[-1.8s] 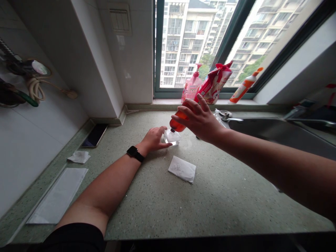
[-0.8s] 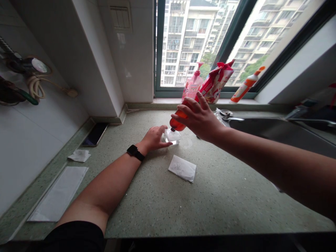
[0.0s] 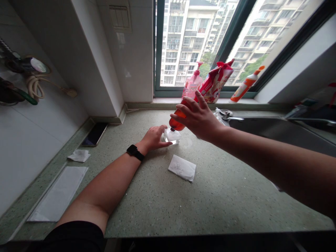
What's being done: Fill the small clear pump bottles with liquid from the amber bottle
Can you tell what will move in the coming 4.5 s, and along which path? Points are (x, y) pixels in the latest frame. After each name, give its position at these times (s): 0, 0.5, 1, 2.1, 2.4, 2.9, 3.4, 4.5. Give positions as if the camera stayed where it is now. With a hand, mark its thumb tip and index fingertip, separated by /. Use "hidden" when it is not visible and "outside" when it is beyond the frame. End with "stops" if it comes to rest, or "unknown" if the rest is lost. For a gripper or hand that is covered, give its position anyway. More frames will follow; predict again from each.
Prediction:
amber bottle: (181, 117) (182, 117) (187, 118) (203, 116) (203, 117) (208, 114) (204, 120) (205, 115)
right hand: (185, 118)/(173, 116) (186, 119)/(173, 118) (192, 121)/(176, 115) (188, 127)/(195, 112) (188, 127)/(195, 116) (192, 123)/(198, 114) (192, 127)/(199, 118) (212, 141)/(210, 136)

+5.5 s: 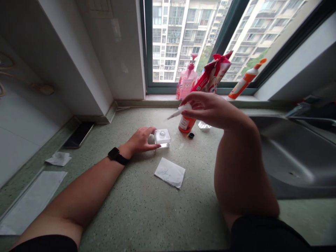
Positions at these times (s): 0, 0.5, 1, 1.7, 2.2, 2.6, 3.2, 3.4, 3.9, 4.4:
white pump head with tube: (181, 110) (172, 121) (164, 130) stops
right hand: (180, 113)/(180, 109) (172, 125)/(169, 121) (166, 133)/(159, 129) (166, 135)/(158, 133) (164, 135)/(156, 130) (160, 120)/(161, 122) (159, 123)/(159, 124) (161, 122)/(164, 126) (160, 134)/(159, 125) (163, 137)/(163, 134)

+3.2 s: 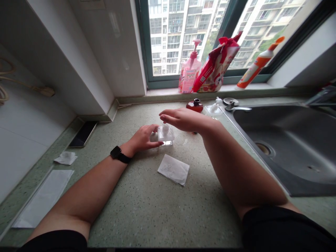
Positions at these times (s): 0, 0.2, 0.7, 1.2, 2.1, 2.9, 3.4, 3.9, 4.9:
small clear square bottle: (166, 137) (167, 136) (166, 137) (166, 138) (161, 138) (159, 132) (193, 114) (235, 118) (219, 121)
white pump head with tube: (165, 126) (167, 127) (166, 128) (166, 128) (165, 127) (163, 123) (205, 100) (242, 105) (227, 99)
left hand: (163, 143)/(161, 131) (163, 143)/(160, 131) (163, 144)/(161, 131) (163, 143)/(160, 132) (161, 145)/(164, 124) (166, 138)/(160, 122) (154, 124)/(155, 123) (157, 130)/(155, 131) (157, 133)/(154, 134)
right hand: (160, 119)/(160, 121) (162, 118)/(165, 122) (161, 130)/(160, 122) (165, 133)/(165, 130) (166, 131)/(158, 130) (163, 126)/(158, 123) (199, 108)/(196, 106) (233, 111)/(233, 108) (211, 101)/(217, 94)

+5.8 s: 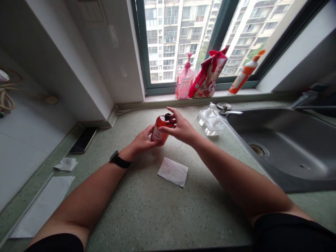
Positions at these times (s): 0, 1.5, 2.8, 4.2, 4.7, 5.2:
amber bottle: (161, 130) (161, 130) (157, 128) (155, 126) (157, 126) (160, 127)
black bottle cap: (171, 121) (176, 115) (168, 123) (167, 123) (169, 118) (171, 117)
left hand: (165, 143)/(162, 126) (162, 142)/(160, 128) (156, 137)/(155, 123) (153, 134)/(151, 120) (160, 136)/(153, 120) (162, 138)/(154, 122)
right hand: (158, 131)/(164, 109) (172, 113)/(174, 115) (167, 125)/(163, 125) (170, 123)/(171, 123) (170, 119)/(169, 116) (170, 119)/(169, 118)

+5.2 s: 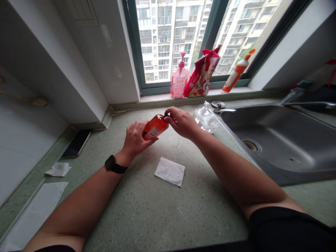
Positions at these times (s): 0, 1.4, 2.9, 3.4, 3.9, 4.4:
amber bottle: (155, 127) (193, 119) stops
black bottle cap: (166, 117) (197, 108) stops
left hand: (158, 138)/(150, 122) (151, 137)/(147, 134) (156, 142)/(146, 147) (156, 143)/(148, 149) stops
right hand: (166, 118)/(164, 118) (195, 103)/(199, 102) (165, 143)/(164, 144) (165, 144)/(163, 145) (165, 146)/(162, 147) (171, 131)/(168, 131)

